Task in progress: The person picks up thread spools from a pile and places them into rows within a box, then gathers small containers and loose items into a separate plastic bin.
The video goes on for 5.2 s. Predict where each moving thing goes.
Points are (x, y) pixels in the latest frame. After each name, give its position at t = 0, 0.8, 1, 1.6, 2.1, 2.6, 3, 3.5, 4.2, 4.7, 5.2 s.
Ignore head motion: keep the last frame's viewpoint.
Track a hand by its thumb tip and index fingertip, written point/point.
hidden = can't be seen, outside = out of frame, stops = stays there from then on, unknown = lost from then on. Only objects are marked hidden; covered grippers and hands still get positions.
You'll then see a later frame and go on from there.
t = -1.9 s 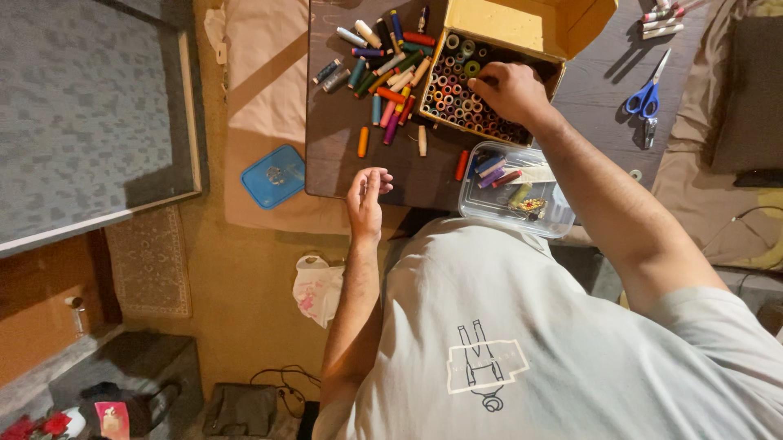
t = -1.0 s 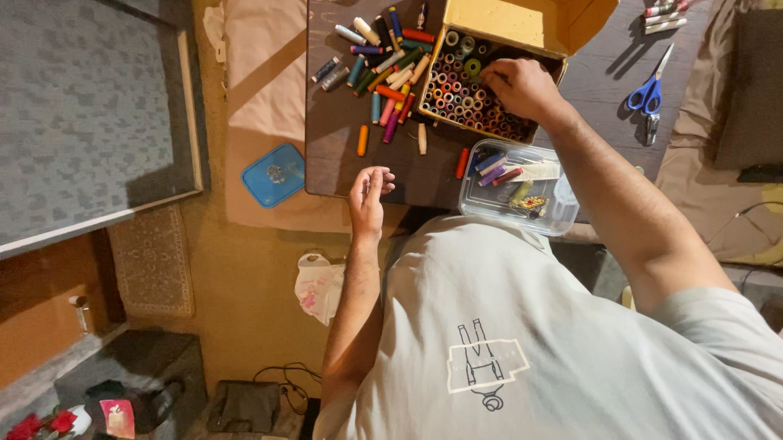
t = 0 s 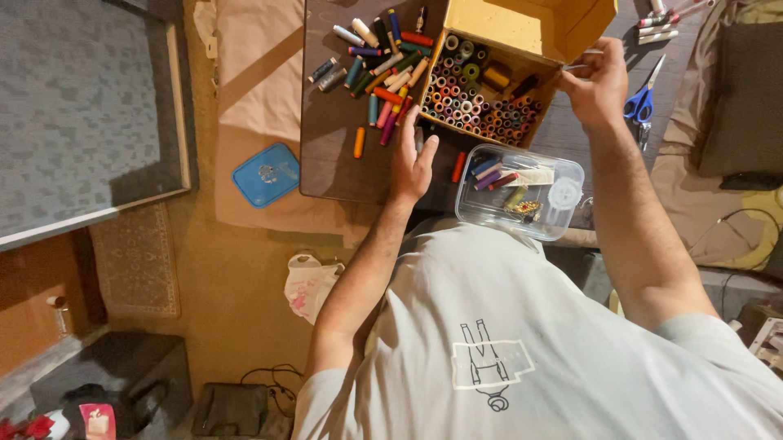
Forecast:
yellow cardboard box: (499, 67) (530, 67) stops
dark brown thread spool: (524, 86) (524, 86) (527, 92) (534, 105) (541, 101) hidden hidden hidden hidden hidden hidden
left hand: (433, 136)/(417, 106) (450, 152)/(442, 127) (434, 164)/(428, 145) (414, 186)/(416, 176) (414, 186)/(416, 177) (412, 187)/(414, 179) (412, 188)/(416, 181) stops
right hand: (558, 71)/(585, 45) (599, 70)/(600, 63) (555, 86)/(541, 75) (557, 98)/(535, 92) (579, 80)/(552, 68) (562, 86)/(559, 79) (571, 84)/(569, 72) (570, 75)/(568, 69) (566, 84)/(565, 73) (536, 88)/(538, 77) (526, 87)/(533, 86)

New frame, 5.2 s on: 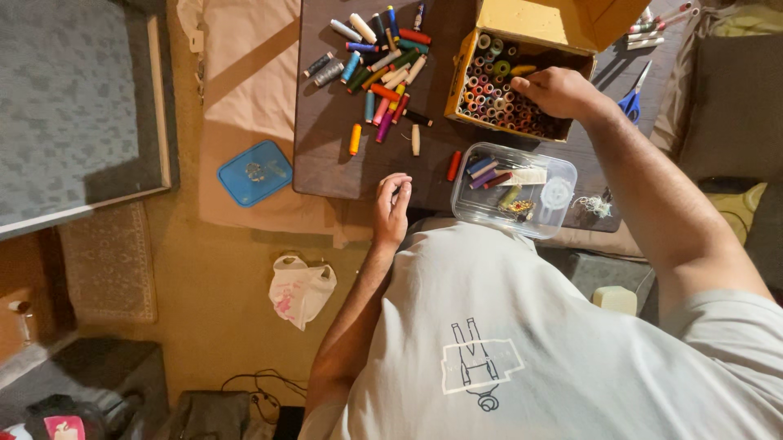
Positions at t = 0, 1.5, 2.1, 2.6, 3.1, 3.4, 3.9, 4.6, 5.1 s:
thick yellow thread spool: (524, 70) hidden (520, 68) (518, 64) (520, 59) (518, 59) stops
left hand: (406, 186)/(408, 180) (404, 187)/(407, 182) (404, 185)/(407, 182) (403, 186)/(407, 183) (405, 186)/(408, 183) (405, 186)/(408, 183) (401, 182)/(401, 175) (337, 75)/(317, 21) (344, 74)/(323, 24)
right hand: (514, 84)/(520, 84) (518, 65)/(510, 78) (535, 64)/(536, 62) (528, 73)/(540, 68) (515, 66)/(526, 54) (516, 68)/(525, 51) (526, 60)/(529, 52) (401, 71)/(379, 36) (393, 34)/outside

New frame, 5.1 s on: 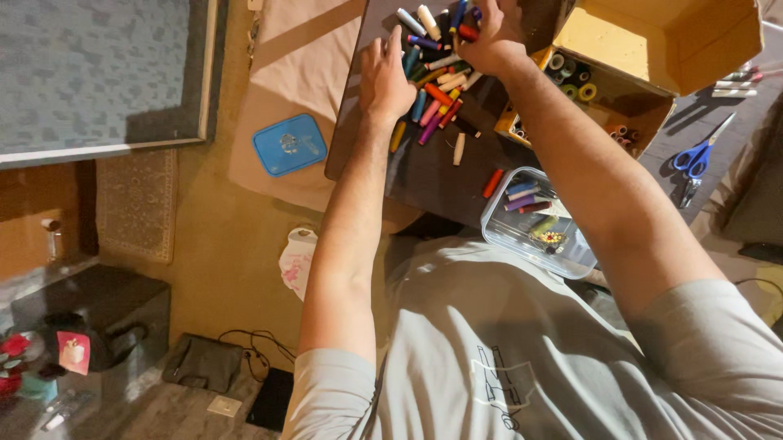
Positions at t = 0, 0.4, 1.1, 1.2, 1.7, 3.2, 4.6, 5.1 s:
bunch of thread spools: (428, 39) (426, 41) (428, 45) (429, 46) (437, 50) (474, 107) (478, 130) (476, 135)
left hand: (403, 80)/(394, 27) (407, 67)/(396, 10) (416, 73)/(402, 16) (419, 68)/(404, 12) (432, 72)/(428, 18) (440, 92)/(468, 71) (445, 105)/(483, 89) (453, 107)/(485, 94)
right hand: (462, 47)/outside (455, 47)/(454, 4) (443, 77)/(437, 21) (441, 77)/(436, 19) (442, 80)/(439, 25) (468, 130)/(489, 102) (505, 140)/(527, 119) (491, 168)/(481, 130)

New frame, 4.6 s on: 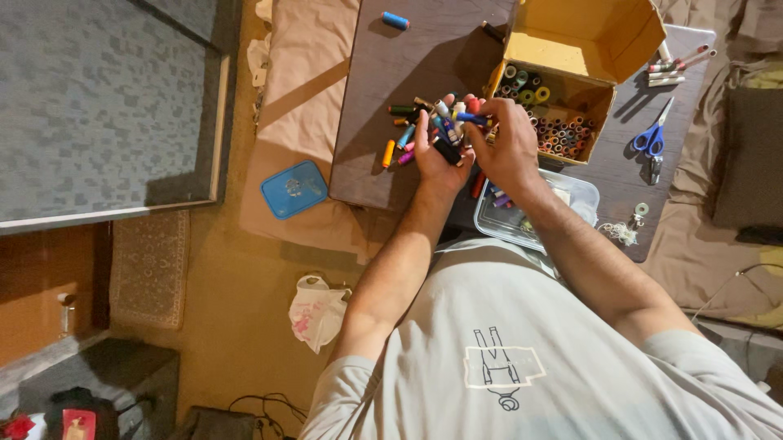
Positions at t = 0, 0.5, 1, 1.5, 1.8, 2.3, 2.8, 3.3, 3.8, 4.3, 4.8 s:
bunch of thread spools: (450, 125) (450, 132) (456, 133) (459, 136) (470, 130) (478, 130) (512, 132) (536, 138) (566, 136) (557, 140) (549, 138)
dark blue thread spool: hidden hidden (460, 125) (562, 96) (685, 107) (681, 135) stops
left hand: (420, 112)/(450, 95) (428, 115)/(453, 101) (433, 117)/(457, 105) (429, 118)/(454, 106) (440, 112)/(466, 101) (453, 108)/(480, 99) (480, 111)/(508, 101) (512, 117)/(536, 114) (550, 110)/(557, 122) (529, 112)/(551, 117) (513, 103)/(544, 108)
right hand: (472, 125)/(486, 103) (466, 155)/(451, 121) (459, 142)/(458, 123) (520, 121)/(528, 109) (651, 122)/(657, 123) (674, 127)/(684, 124) (501, 170)/(548, 119) (522, 159)/(553, 124) (552, 149)/(581, 112) (559, 144)/(589, 114) (546, 165)/(568, 124)

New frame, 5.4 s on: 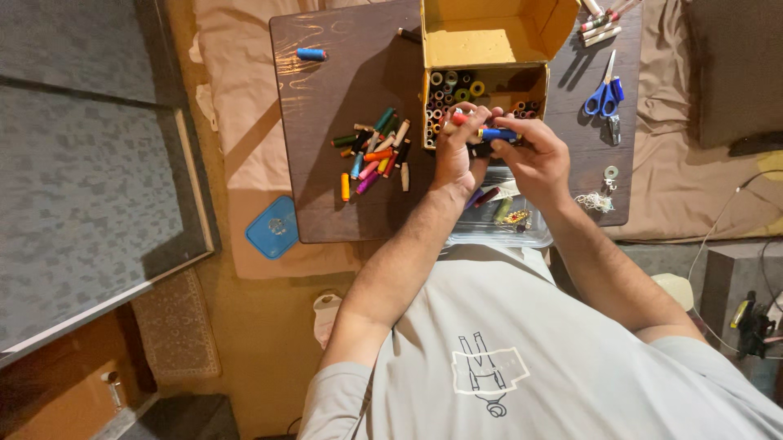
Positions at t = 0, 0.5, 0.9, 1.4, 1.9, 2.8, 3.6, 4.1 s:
bunch of thread spools: (480, 130) (474, 124) (490, 132) (507, 154) (509, 197) (504, 109) (499, 103) (512, 90)
left hand: (481, 112)/(472, 108) (475, 110)/(476, 96) (514, 145)/(497, 100) (521, 169)/(490, 90) (510, 229)/(506, 129) (481, 95)/(490, 101) (494, 72)/(503, 82) (506, 77)/(509, 92)
right hand: (494, 143)/(498, 120) (492, 128)/(495, 104) (504, 149)/(520, 91) (496, 166)/(496, 134) (511, 215)/(493, 182) (504, 124)/(500, 100) (502, 108)/(491, 96) (537, 80)/(527, 62)

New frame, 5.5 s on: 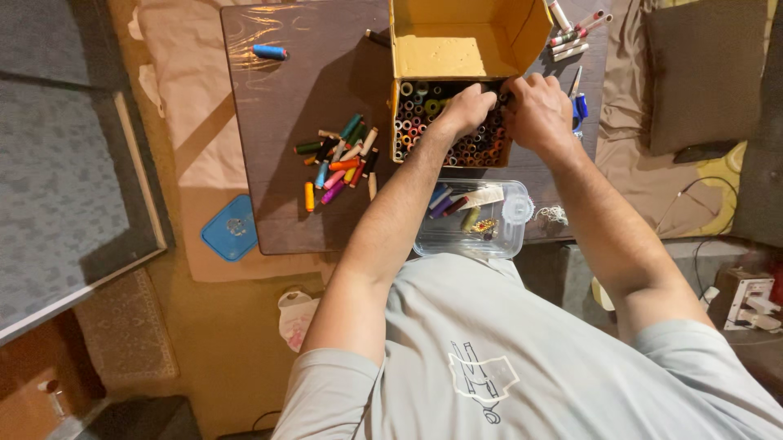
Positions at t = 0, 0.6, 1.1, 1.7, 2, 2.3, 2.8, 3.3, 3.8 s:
left hand: (491, 97)/(488, 105) (495, 93)/(495, 104) (496, 92)/(494, 105) (493, 102)/(486, 105) (490, 108)/(487, 110) (489, 111)/(488, 102) (485, 119)/(492, 91) (479, 117)/(482, 104) (490, 105)/(493, 92)
right hand: (508, 113)/(507, 88) (508, 113)/(511, 102) (508, 115)/(512, 104) (514, 116)/(511, 91) stops

